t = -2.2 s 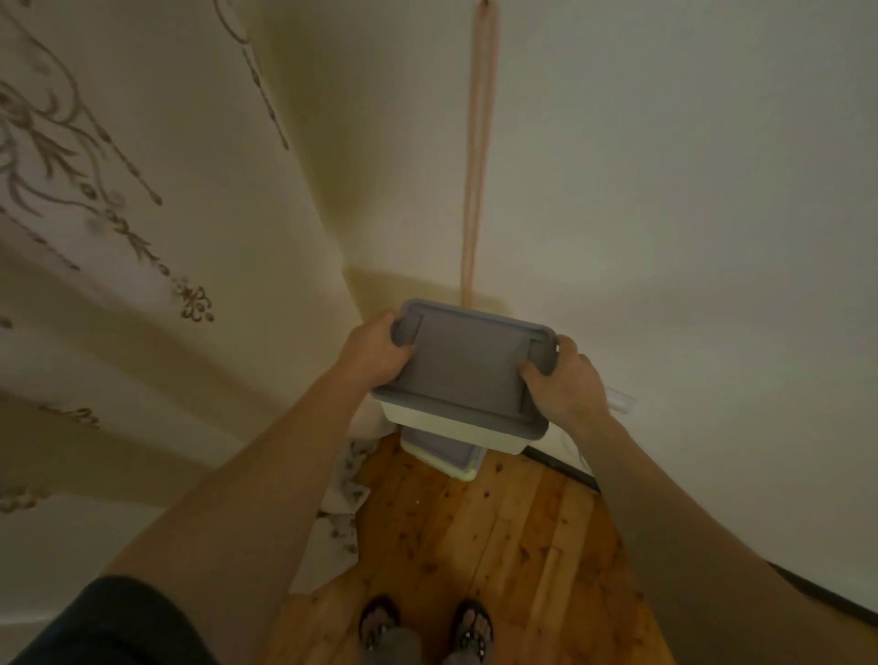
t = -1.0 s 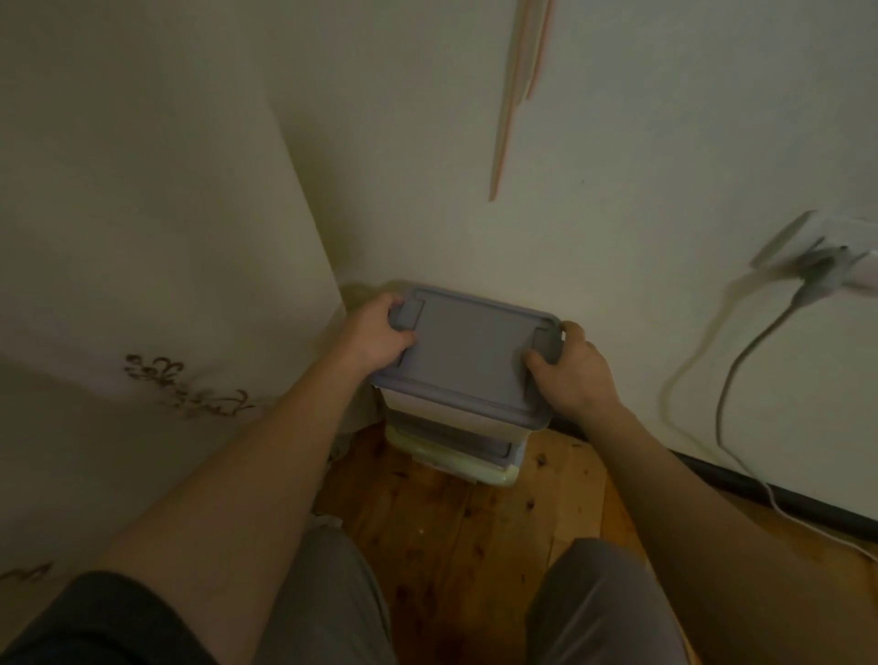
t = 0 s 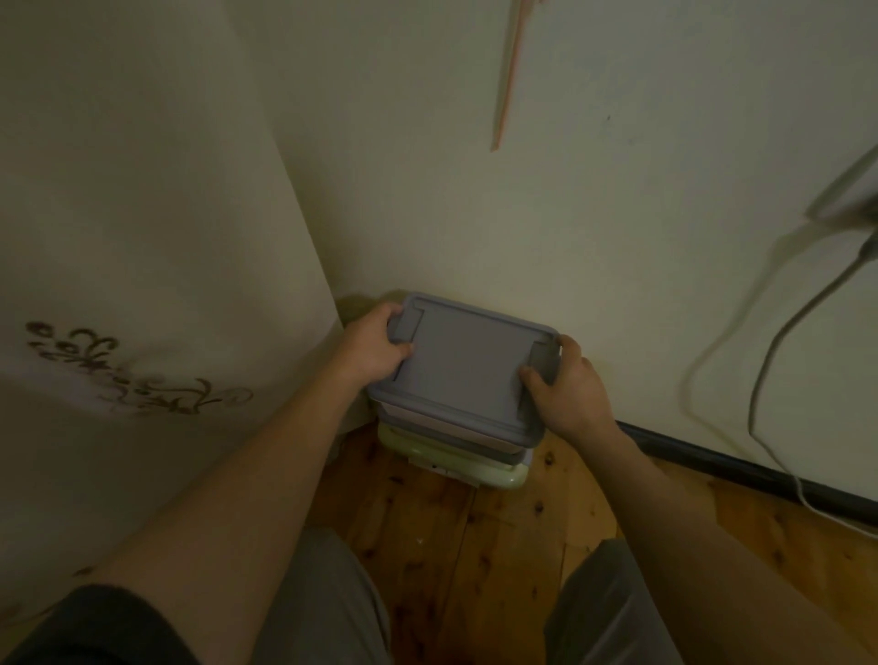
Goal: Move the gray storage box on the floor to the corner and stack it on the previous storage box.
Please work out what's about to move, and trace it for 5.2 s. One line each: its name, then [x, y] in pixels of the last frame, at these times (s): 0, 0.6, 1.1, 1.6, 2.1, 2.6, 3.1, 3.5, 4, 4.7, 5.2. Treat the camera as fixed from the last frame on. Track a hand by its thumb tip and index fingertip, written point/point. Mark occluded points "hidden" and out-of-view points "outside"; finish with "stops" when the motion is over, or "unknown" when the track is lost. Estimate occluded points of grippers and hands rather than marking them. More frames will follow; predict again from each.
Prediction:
left hand: [412, 345]/[400, 310] [411, 341]/[401, 307] [412, 324]/[385, 298] [431, 52]/[383, 91] unknown
right hand: [523, 365]/[557, 337] [524, 368]/[557, 336] [545, 341]/[579, 319] [704, 38]/[707, 70] unknown

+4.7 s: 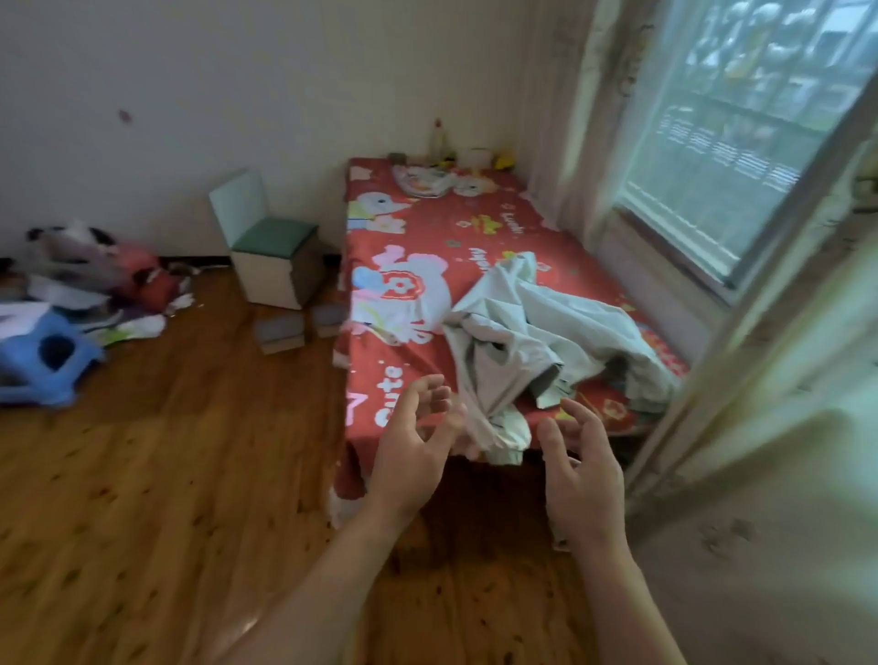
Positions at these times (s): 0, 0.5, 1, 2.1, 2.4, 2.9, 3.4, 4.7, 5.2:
left hand: [459, 403]/[447, 377] [340, 352]/[321, 339] [204, 319]/[193, 312] [158, 219]/[150, 212] [178, 197]/[171, 191] [177, 186]/[172, 184] [174, 172]/[170, 170] [243, 242]/[237, 246] [260, 303]/[250, 308]
right hand: [544, 420]/[557, 398] [424, 336]/[432, 321] [301, 317]/[310, 302] [231, 220]/[243, 214] [242, 199]/[254, 195] [229, 185]/[240, 183] [220, 167]/[231, 167] [275, 240]/[283, 244] [281, 294]/[295, 295]

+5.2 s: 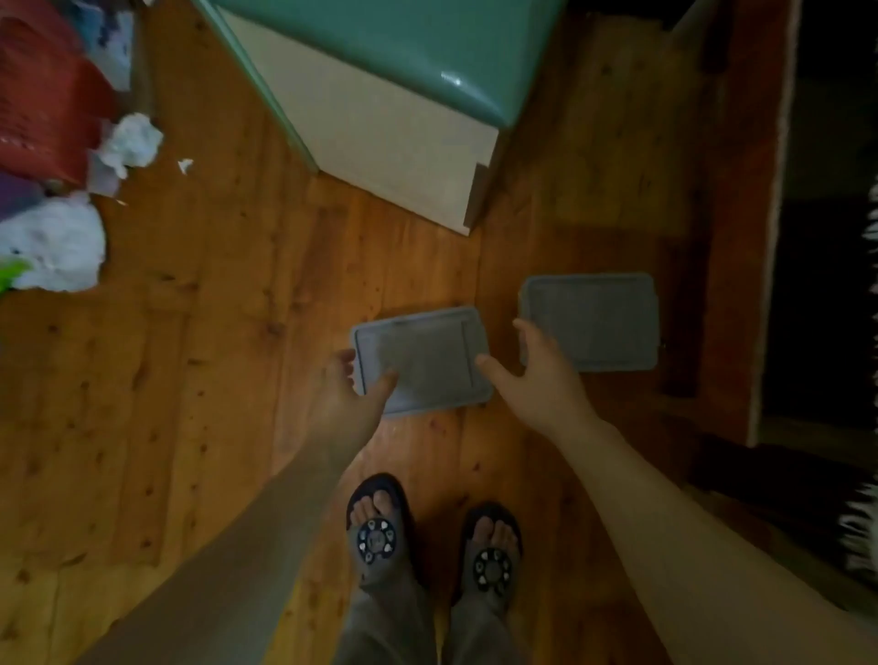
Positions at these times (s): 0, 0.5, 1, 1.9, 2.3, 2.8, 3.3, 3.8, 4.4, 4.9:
left hand: [391, 366]/[352, 348] [398, 373]/[359, 347] [390, 358]/[347, 325] unknown
right hand: [479, 351]/[518, 314] [449, 355]/[492, 322] [464, 353]/[496, 316] unknown

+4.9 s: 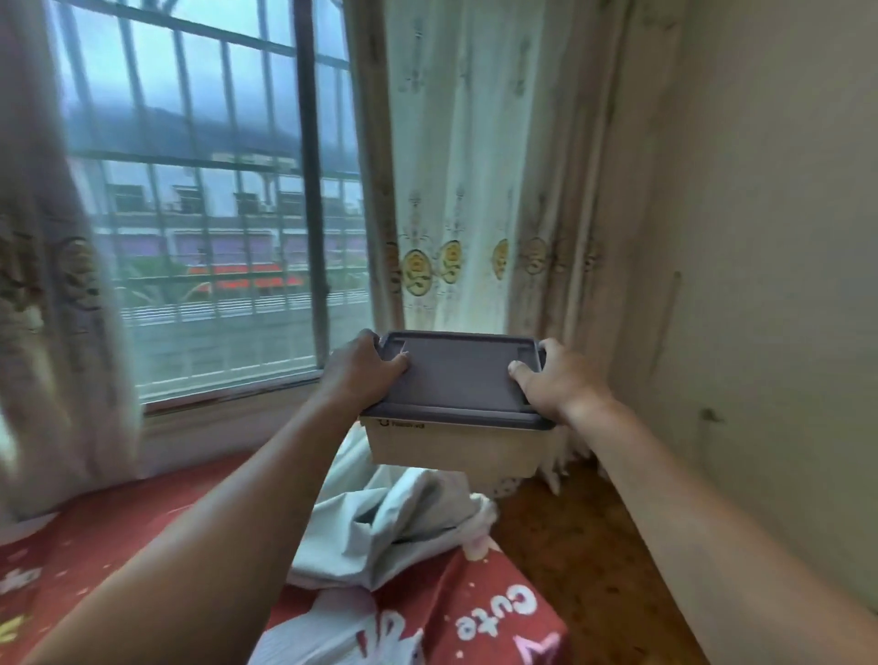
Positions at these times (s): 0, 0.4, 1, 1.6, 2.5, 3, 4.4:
gray-lidded storage box: [458, 392] [641, 415] [844, 433] [763, 380] [793, 362] [771, 347] [689, 317]
left hand: [408, 352]/[380, 346] [589, 365]/[557, 355] [775, 375]/[729, 365] [722, 341]/[689, 332] [760, 335]/[731, 325] [742, 324]/[718, 316] [672, 306]/[658, 301]
right hand: [512, 356]/[536, 345] [718, 389]/[744, 379] outside [836, 360]/[860, 356] [846, 346]/[860, 347] [815, 332]/[828, 332] [713, 311]/[722, 312]

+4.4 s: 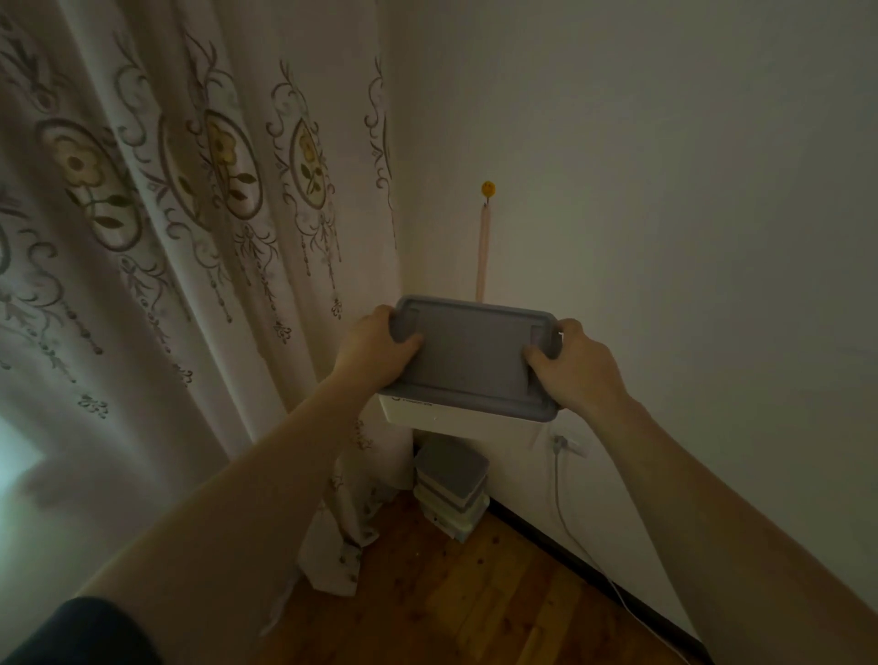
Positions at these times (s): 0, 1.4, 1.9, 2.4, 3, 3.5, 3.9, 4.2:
gray-lidded storage box: [471, 362] [450, 374] [456, 414] [455, 442] [456, 448] stops
left hand: [421, 330]/[393, 308] [420, 346]/[417, 337] [429, 391]/[428, 383] [433, 422]/[432, 413] [435, 431]/[434, 419] stops
right hand: [527, 344]/[553, 332] [473, 363]/[495, 360] [478, 409]/[497, 406] [472, 440]/[491, 438] [469, 451]/[489, 448] stops

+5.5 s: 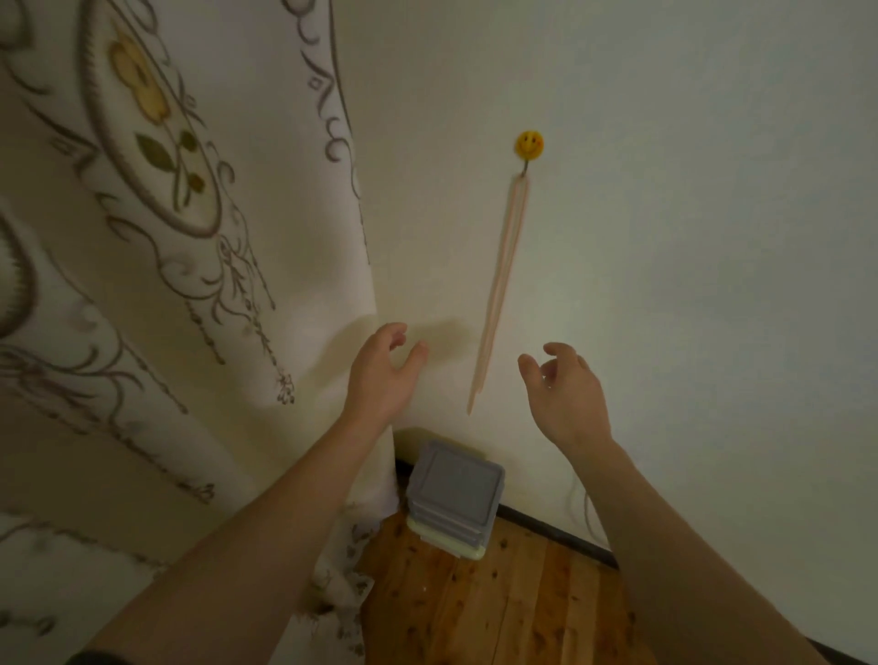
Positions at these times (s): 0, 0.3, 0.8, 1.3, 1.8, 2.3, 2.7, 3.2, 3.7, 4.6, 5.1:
left hand: [422, 342]/[405, 327] [398, 353]/[379, 335] [322, 468]/[281, 445] outside unknown
right hand: [527, 354]/[546, 342] [511, 357]/[526, 343] [447, 419]/[447, 380] outside/[200, 640] unknown

